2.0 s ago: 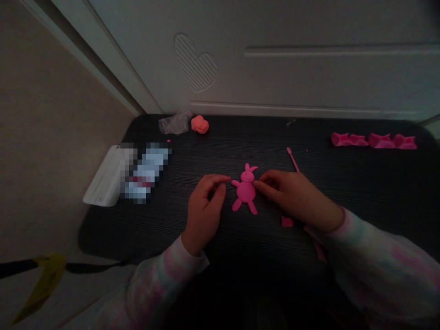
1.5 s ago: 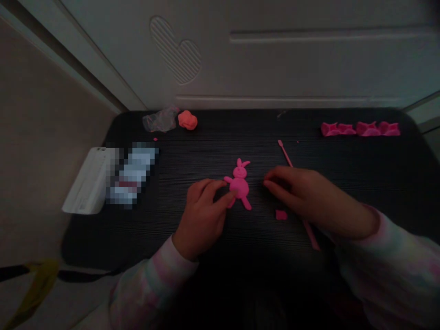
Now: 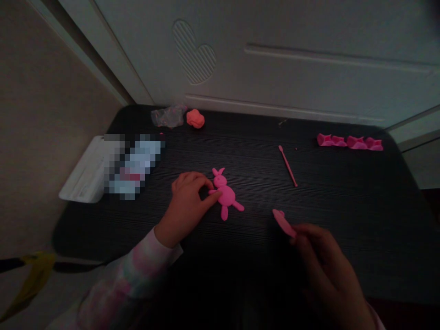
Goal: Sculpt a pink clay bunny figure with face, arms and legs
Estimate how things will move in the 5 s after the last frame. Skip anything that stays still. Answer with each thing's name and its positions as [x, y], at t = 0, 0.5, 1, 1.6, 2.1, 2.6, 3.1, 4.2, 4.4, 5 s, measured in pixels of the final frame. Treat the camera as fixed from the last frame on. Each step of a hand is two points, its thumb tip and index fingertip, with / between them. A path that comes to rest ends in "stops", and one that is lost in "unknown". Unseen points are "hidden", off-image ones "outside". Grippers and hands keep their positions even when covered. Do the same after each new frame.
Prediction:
pink clay bunny: [225, 194] [213, 199] stops
pink plastic clay knife: [287, 226] [245, 223] [234, 217] [232, 218] [232, 216] stops
left hand: [219, 193]/[212, 192] [206, 204]/[209, 198] [212, 215]/[221, 209] [215, 218]/[225, 212] [217, 219]/[225, 212] [213, 214]/[221, 203] [211, 214]/[221, 207] [208, 211]/[216, 204] [213, 215]/[223, 205] [205, 211]/[214, 202]
right hand: [297, 240]/[289, 230] [255, 234]/[248, 216] [243, 227]/[237, 212] [243, 228]/[236, 217] [242, 226]/[236, 218] [246, 227]/[238, 218] [248, 229]/[235, 214] [243, 224]/[240, 214] stops

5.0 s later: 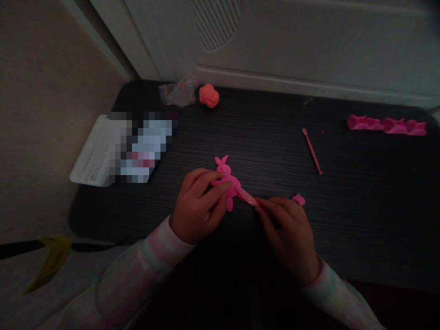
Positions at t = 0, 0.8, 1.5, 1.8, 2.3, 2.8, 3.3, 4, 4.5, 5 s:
pink plastic clay knife: [252, 201] [252, 202] [243, 198] [244, 199] [243, 200] [244, 197] [247, 196] [249, 195] stops
left hand: [224, 197]/[233, 188] [222, 198]/[233, 187] [226, 200]/[233, 192] [227, 200]/[234, 192] [226, 199]/[233, 193] [209, 188]/[220, 184] [208, 187]/[218, 182] [209, 192]/[219, 183] [208, 195]/[217, 183] [212, 190]/[212, 179]
right hand: [260, 210]/[256, 203] [259, 210]/[255, 203] [249, 210]/[251, 201] [254, 215]/[253, 209] [253, 214]/[249, 208] [255, 214]/[253, 208] [257, 213]/[256, 208] [260, 212]/[258, 208] stops

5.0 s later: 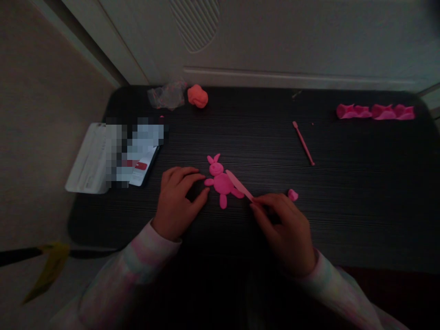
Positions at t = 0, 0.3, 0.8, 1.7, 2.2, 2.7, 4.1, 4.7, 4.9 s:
pink clay bunny: [222, 182] [222, 182] [222, 183] [222, 183] [231, 202] [243, 210] stops
pink plastic clay knife: [245, 191] [245, 189] [244, 189] [251, 184] [248, 182] [255, 191] stops
left hand: [206, 189]/[205, 179] [209, 186]/[210, 179] [207, 187]/[208, 180] [207, 188]/[207, 179] [212, 204]/[216, 196] [225, 220]/[231, 213] [228, 220]/[229, 203] [231, 218]/[231, 211] [232, 220]/[232, 209]
right hand: [255, 208]/[253, 204] [256, 207]/[254, 203] [256, 206]/[254, 203] [258, 201]/[256, 198] [252, 210]/[246, 195] [236, 220]/[231, 218] [234, 219]/[229, 211] [237, 223]/[233, 209] [237, 222]/[235, 209]

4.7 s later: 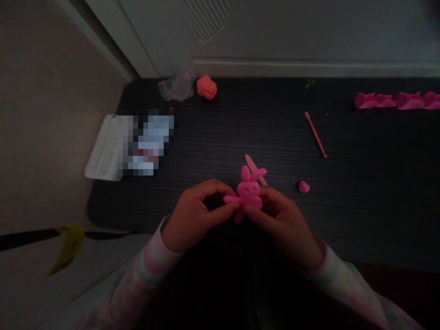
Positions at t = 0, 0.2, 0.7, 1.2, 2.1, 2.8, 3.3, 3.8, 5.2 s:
left hand: [237, 206]/[238, 199] [238, 207]/[239, 197] [235, 210]/[238, 203] [234, 202]/[234, 199] [239, 198]/[239, 191] [240, 199]/[240, 194] [241, 198]/[242, 194] [238, 193]/[239, 190] [232, 198]/[231, 193]
right hand: [244, 210]/[239, 197] [243, 209]/[241, 197] [243, 210]/[241, 200] [246, 204]/[243, 197] stops

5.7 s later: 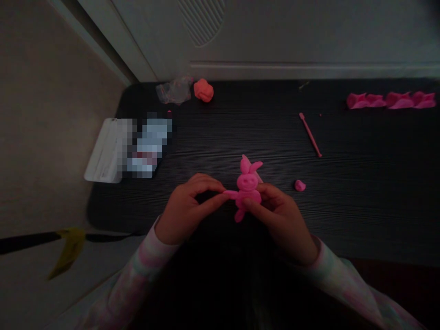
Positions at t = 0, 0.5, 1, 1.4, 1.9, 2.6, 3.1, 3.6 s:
pink clay bunny: [248, 192] [218, 180] [214, 185] [212, 185] [236, 188] [235, 186] [230, 187] [232, 186]
pink plastic clay knife: [259, 179] [259, 179] [254, 178] [263, 170] [288, 159] [291, 162] stops
thin pink sculpting stick: [310, 135] [310, 135] [310, 135] [310, 135] [310, 135] [315, 120] [325, 126] hidden
left hand: [228, 197]/[228, 195] [214, 191]/[208, 173] [210, 188]/[199, 158] [205, 187]/[197, 156] [225, 193]/[231, 169] [229, 200]/[235, 181] [205, 182]/[210, 173] [225, 197]/[232, 186]
right hand: [243, 202]/[242, 195] [249, 199]/[243, 182] [271, 183]/[264, 186] [280, 182]/[274, 186] [302, 155]/[297, 159] [314, 132]/[317, 122] [326, 128]/[316, 122] unknown

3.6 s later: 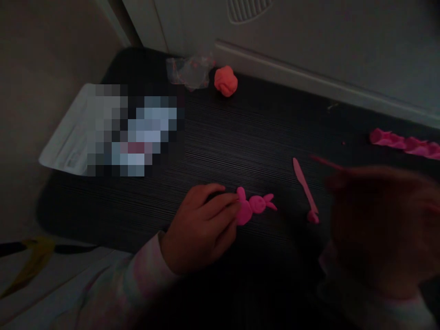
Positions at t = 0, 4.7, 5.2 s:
left hand: [234, 221]/[244, 208] [239, 220]/[244, 197] [240, 219]/[245, 197]

